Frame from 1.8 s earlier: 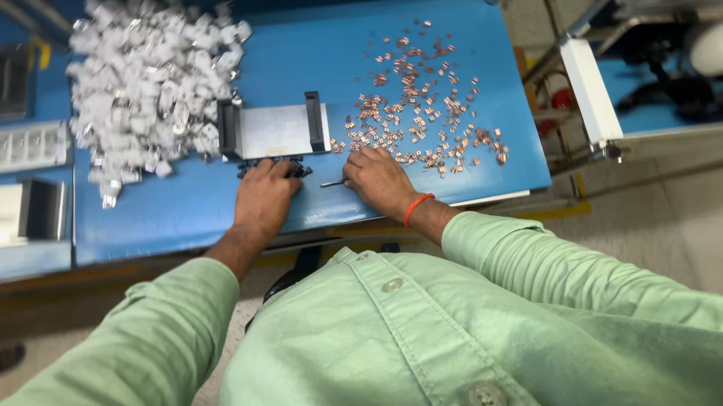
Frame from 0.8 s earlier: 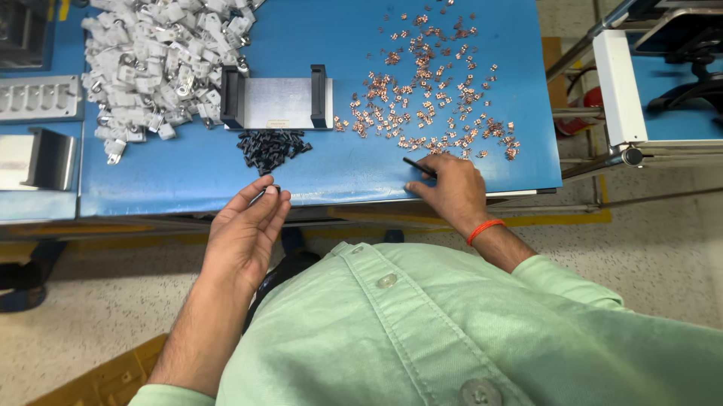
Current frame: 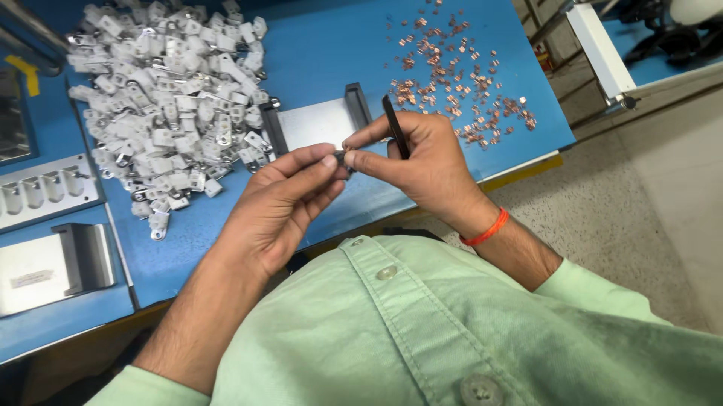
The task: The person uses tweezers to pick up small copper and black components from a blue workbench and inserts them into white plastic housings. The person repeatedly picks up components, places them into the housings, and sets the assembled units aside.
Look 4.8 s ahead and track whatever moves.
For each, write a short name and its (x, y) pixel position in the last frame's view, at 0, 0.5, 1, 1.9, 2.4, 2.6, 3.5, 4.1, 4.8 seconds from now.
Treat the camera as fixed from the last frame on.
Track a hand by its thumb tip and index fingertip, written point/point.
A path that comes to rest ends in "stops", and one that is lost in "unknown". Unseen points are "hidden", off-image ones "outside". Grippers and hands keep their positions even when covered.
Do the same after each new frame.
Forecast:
black tweezers: (396, 129) (387, 145) (419, 132) (338, 179) (436, 140) (450, 162) (482, 173) (521, 167) (504, 166)
five-slot metal jig plate: (43, 192) (43, 192) (43, 192) (43, 192) (63, 134) (63, 128) (84, 55) (339, 98) (343, 110)
small black plastic insert: (339, 157) (331, 143) (360, 147) (307, 165) (385, 144) (403, 162) (435, 170) (475, 162) (459, 165)
left hand: (325, 163)/(332, 154) (317, 149)/(330, 145) (348, 157)/(355, 150) (306, 179)/(310, 149) (88, 175)/(79, 120) (91, 180)/(86, 127) (120, 133)/(105, 64) (334, 142)/(336, 100) (361, 184)/(356, 165)
right hand: (355, 158)/(356, 146) (341, 150)/(341, 140) (371, 154)/(369, 132) (317, 178)/(308, 150) (386, 156)/(395, 137) (403, 172)/(412, 154) (433, 178)/(443, 163) (475, 171)/(484, 158) (463, 173)/(474, 153)

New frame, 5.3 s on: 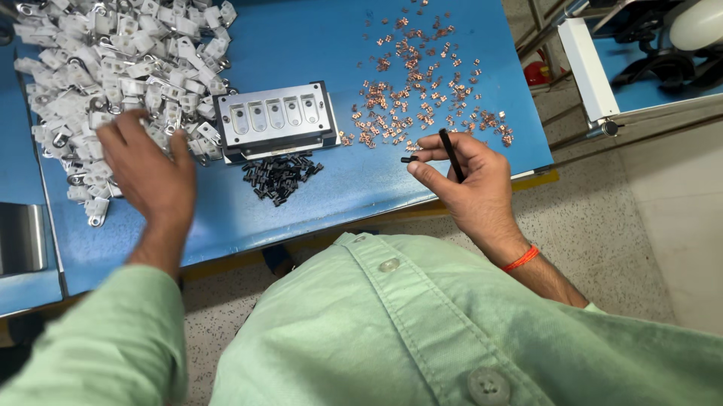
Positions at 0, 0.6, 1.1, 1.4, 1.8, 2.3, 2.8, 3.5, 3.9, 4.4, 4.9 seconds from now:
black tweezers: (452, 156) (429, 132) (351, 101) (336, 102) (351, 99) (368, 43) (363, 79) (440, 139) (372, 135) (350, 133) (373, 118)
white plastic housing: hidden (157, 95) (290, 129) (286, 141) (310, 166) (301, 136) (298, 133) (235, 112) stops
small black plastic insert: (409, 159) (383, 137) (305, 111) (310, 130) (309, 128) (308, 126) (308, 125) hidden hidden hidden hidden
left hand: (183, 135)/(145, 116) (176, 101)/(162, 81) (331, 131)/(315, 99) (315, 149)/(300, 115) (338, 164)/(333, 141) (325, 153)/(314, 118) (320, 155)/(308, 118) (249, 121)/(233, 99) (245, 123)/(211, 82) (308, 201)/(301, 173) (301, 183)/(298, 174)
right hand: (413, 167)/(421, 146) (387, 143)/(395, 115) (312, 121)/(315, 58) (311, 144)/(318, 86) (324, 165)/(343, 106) (380, 19)/(381, 17) (324, 95)/(332, 80) (422, 143)/(421, 142) (362, 153)/(365, 136) (354, 146)/(350, 132) (355, 135)/(357, 130)

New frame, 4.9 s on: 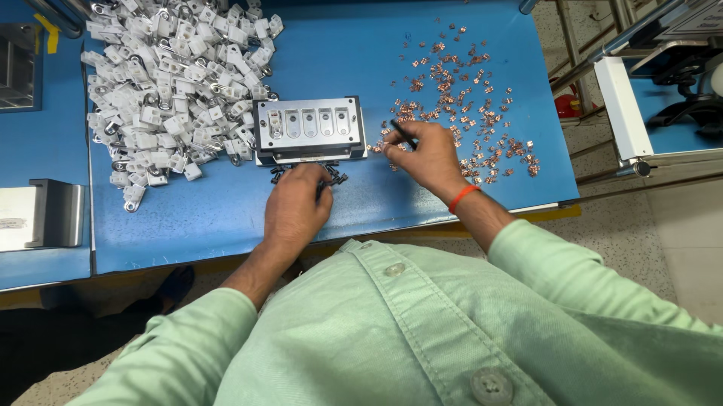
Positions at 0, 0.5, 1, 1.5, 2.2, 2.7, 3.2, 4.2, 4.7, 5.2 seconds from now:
black tweezers: (403, 135) (390, 152) (397, 152) (406, 147) (421, 155) (441, 113) (414, 118) (459, 46) (423, 95) (479, 64)
white plastic housing: hidden hidden hidden hidden hidden (335, 126) (344, 144) (356, 150) (356, 149) (286, 122)
small black plastic insert: (321, 186) (345, 168) (346, 165) (356, 162) (366, 150) (365, 113) (354, 138) (356, 144) (358, 143) hidden
left hand: (327, 190)/(325, 181) (339, 181)/(344, 168) (346, 176)/(331, 140) (347, 166)/(325, 138) (212, 127)/(227, 108) (328, 128)/(328, 98) (364, 165)/(356, 124) (373, 170)/(368, 138) (377, 168)/(370, 131) (311, 126)/(298, 105)
right hand: (383, 150)/(386, 145) (356, 173)/(356, 163) (354, 170)/(351, 146) (365, 169)/(361, 149) (377, 159)/(373, 146) (377, 130)/(379, 106) (362, 153)/(359, 129) (442, 60)/(429, 46) (395, 108)/(408, 95) (468, 56)/(477, 51)

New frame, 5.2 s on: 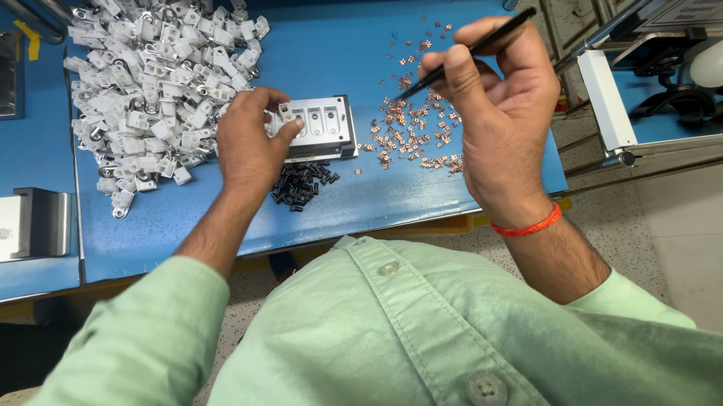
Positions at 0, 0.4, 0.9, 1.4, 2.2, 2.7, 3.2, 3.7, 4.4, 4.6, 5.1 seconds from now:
black tweezers: (463, 55) (426, 147) (360, 170) (372, 168) (390, 157) (375, 169) (396, 157) (403, 156) (395, 121) (378, 131) (373, 133)
white plastic housing: hidden hidden hidden hidden hidden hidden hidden (227, 110) (331, 132) (335, 131) (335, 137)
small black plastic insert: hidden hidden hidden hidden (354, 172) (348, 169) (355, 162) (362, 161) (340, 122) (337, 132) (332, 130)
left hand: (300, 125)/(286, 104) (290, 131)/(278, 109) (294, 154)/(278, 140) (318, 204)/(315, 185) (345, 173)/(347, 169) (341, 166)/(350, 171) (227, 132)/(220, 114) (233, 114)/(232, 105) (340, 135)/(339, 125) (347, 147)/(341, 117) (352, 145)/(352, 116)
right hand: (451, 48)/(461, 43) (406, 149)/(399, 141) (353, 181)/(357, 168) (359, 177)/(361, 165) (358, 172)/(357, 154) (354, 181)/(349, 153) (363, 171)/(363, 147) (368, 169)/(370, 142) (351, 129)/(376, 73) (342, 138)/(367, 75) (346, 140)/(355, 85)

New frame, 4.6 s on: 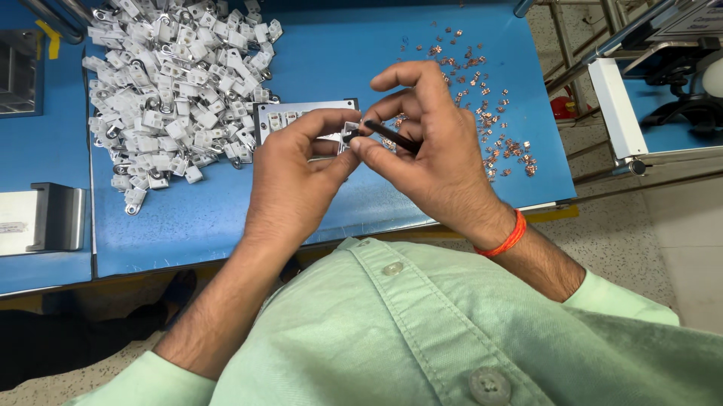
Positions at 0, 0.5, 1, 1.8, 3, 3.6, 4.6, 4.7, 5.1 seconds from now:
black tweezers: (392, 136) (388, 138) (447, 60) (420, 92) (388, 139) (390, 143) (404, 150) (405, 149) (396, 151)
white plastic housing: (349, 135) (349, 141) (341, 137) (354, 131) (310, 113) stops
small black plastic insert: (351, 136) (346, 134) (342, 131) (357, 123) hidden hidden hidden hidden hidden
left hand: (360, 151)/(355, 122) (365, 149)/(367, 121) (356, 151)/(349, 124) (369, 144)/(361, 113) (319, 129)/(297, 91) (349, 190)/(344, 177) (358, 163)/(363, 152) (359, 164)/(364, 152) (361, 156)/(363, 129)
right hand: (356, 142)/(384, 81) (361, 144)/(373, 91) (428, 64)/(431, 53) (404, 92)/(425, 79) (378, 156)/(378, 137) (377, 148)/(381, 142) (369, 163)/(372, 155) (370, 166)/(373, 156) (368, 154)/(365, 140)

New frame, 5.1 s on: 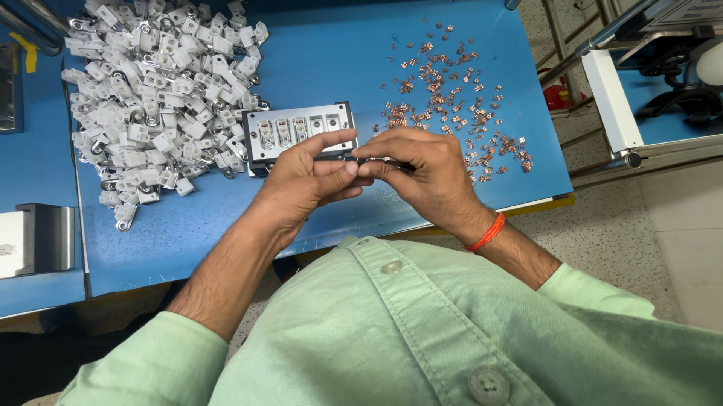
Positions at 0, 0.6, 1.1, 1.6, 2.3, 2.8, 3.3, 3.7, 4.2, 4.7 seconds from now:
black tweezers: (390, 164) (423, 148) (411, 118) (409, 122) (419, 105) (406, 113) (395, 122) (407, 111) (396, 122) (479, 98)
white plastic housing: hidden hidden (323, 136) (341, 151) (337, 157) (342, 159) (347, 161) (354, 155) (354, 154) (312, 124)
small black plastic insert: (356, 161) (375, 149) (343, 126) (341, 137) (339, 149) (344, 152) (349, 154) (356, 146) hidden hidden
left hand: (354, 168)/(355, 138) (222, 137)/(228, 118) (345, 145)/(327, 119) (369, 159)/(356, 129) (354, 173)/(345, 146) (361, 175)/(349, 147) (365, 173)/(354, 144) (372, 169)/(362, 139) (373, 168)/(362, 137) (331, 131)/(315, 114)
right hand: (361, 167)/(358, 153) (373, 165)/(380, 149) (342, 138)/(360, 121) (351, 151)/(367, 136) (434, 89)/(433, 84) (411, 107)/(414, 101) (395, 112)/(399, 103) (410, 101)/(414, 99) (395, 111)/(395, 103) (493, 75)/(487, 75)

